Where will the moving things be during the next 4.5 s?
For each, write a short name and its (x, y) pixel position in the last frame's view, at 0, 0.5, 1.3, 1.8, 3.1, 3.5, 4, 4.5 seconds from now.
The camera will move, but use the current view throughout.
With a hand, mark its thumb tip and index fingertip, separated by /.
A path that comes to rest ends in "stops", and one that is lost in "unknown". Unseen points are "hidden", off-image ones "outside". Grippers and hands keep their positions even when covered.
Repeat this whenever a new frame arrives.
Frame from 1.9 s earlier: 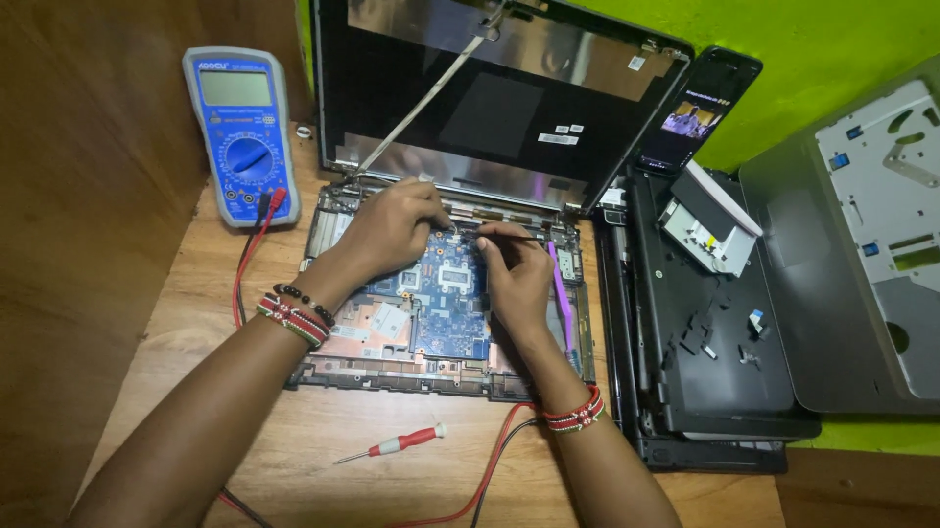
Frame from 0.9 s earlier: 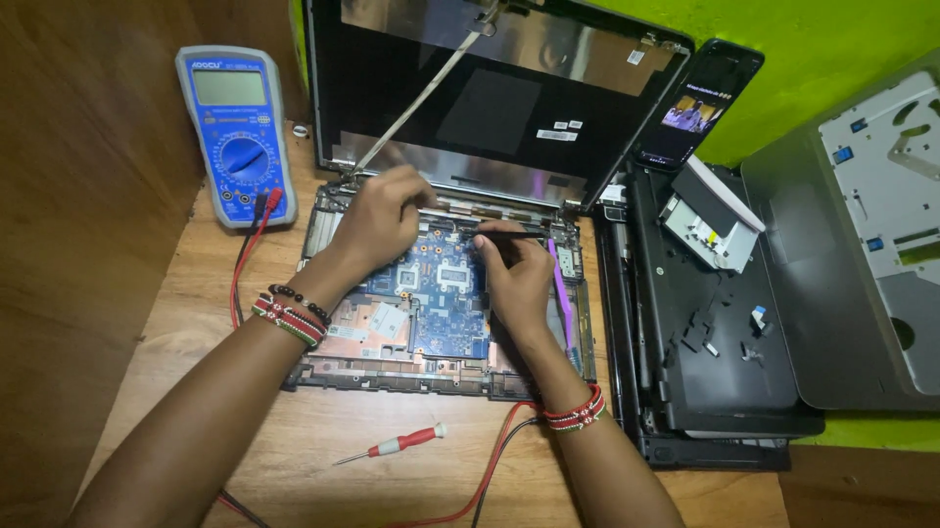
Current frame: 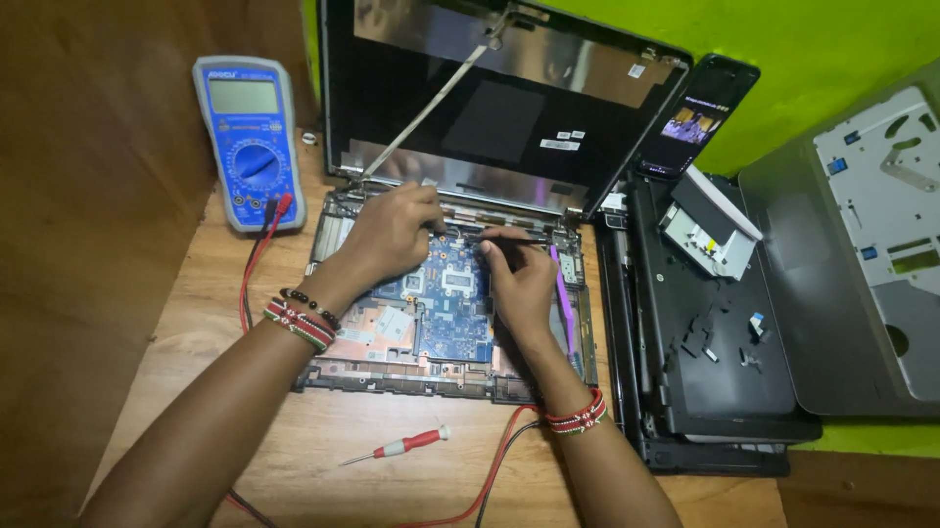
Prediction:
left hand: (419, 230)/(432, 237) (425, 229)/(444, 235) (427, 236)/(454, 235) (426, 237)/(457, 230) (442, 242)/(445, 241) (450, 248)/(445, 242) (452, 246)/(444, 245) (453, 248)/(451, 239)

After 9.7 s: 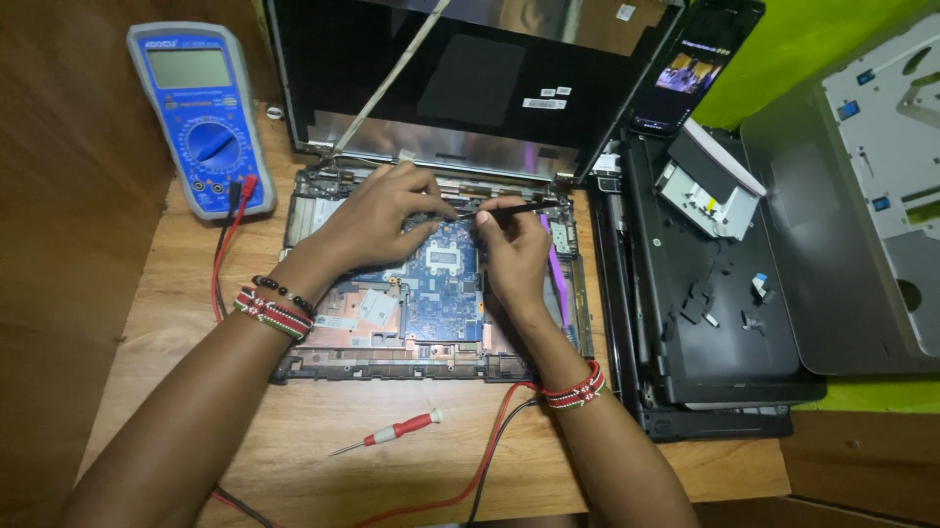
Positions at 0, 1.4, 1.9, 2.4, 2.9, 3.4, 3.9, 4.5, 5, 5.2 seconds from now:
thin black tweezers: (510, 210) (565, 193) (551, 202) (536, 211) (522, 220) (508, 218) stops
right hand: (482, 215)/(479, 208) (532, 197)/(529, 187) (473, 429)/(459, 434) (593, 507)/(565, 512) (492, 226)/(484, 215) (481, 218)/(480, 216) stops

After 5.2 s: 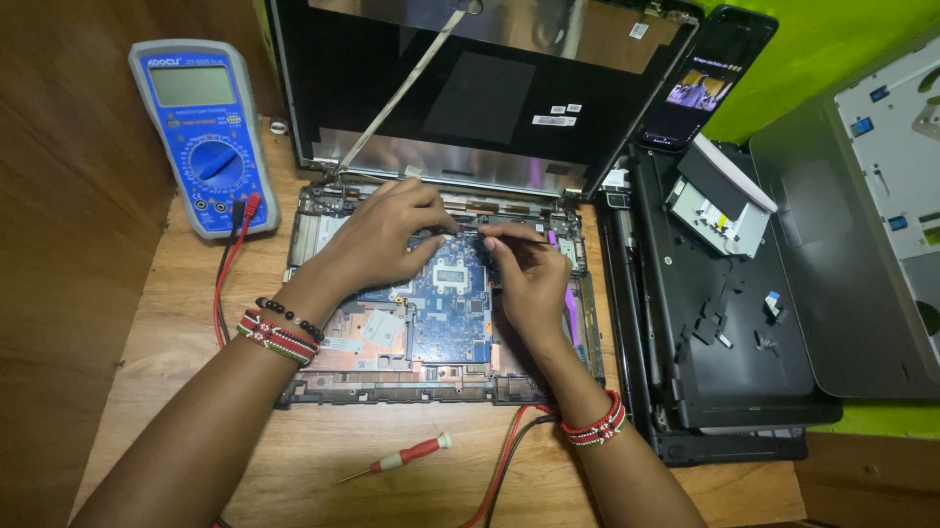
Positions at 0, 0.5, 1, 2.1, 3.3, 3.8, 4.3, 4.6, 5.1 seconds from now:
thin black tweezers: (513, 238) (511, 239) (511, 238) (513, 238) (515, 234) (516, 233) (516, 233) (540, 231) (642, 243)
right hand: (488, 238)/(484, 233) (486, 240)/(481, 237) (488, 238)/(481, 233) (490, 238)/(482, 236) (489, 236)/(484, 234) (493, 236)/(483, 235) (492, 234)/(483, 235) (516, 226)/(510, 224) (611, 222)/(605, 215)

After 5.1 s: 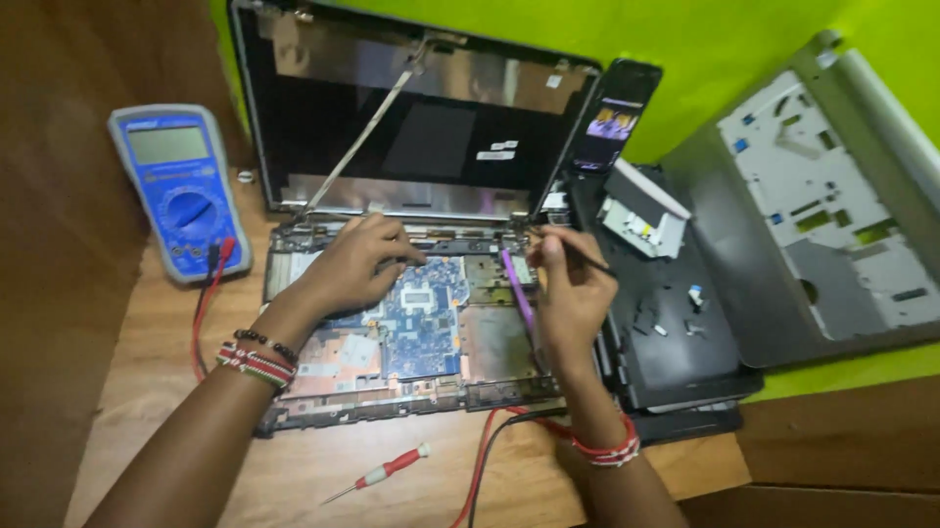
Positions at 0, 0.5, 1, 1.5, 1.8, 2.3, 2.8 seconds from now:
thin black tweezers: (574, 251) (487, 304) (468, 316) stops
left hand: (402, 271)/(414, 265) (397, 272)/(410, 269) (401, 271)/(410, 271) (387, 251)/(402, 247) (320, 219)/(337, 212) (310, 285)/(316, 278) (327, 309)/(323, 302)
right hand: (547, 236)/(542, 231) (472, 293)/(460, 280) (451, 308)/(444, 288) (451, 312)/(440, 294) stops

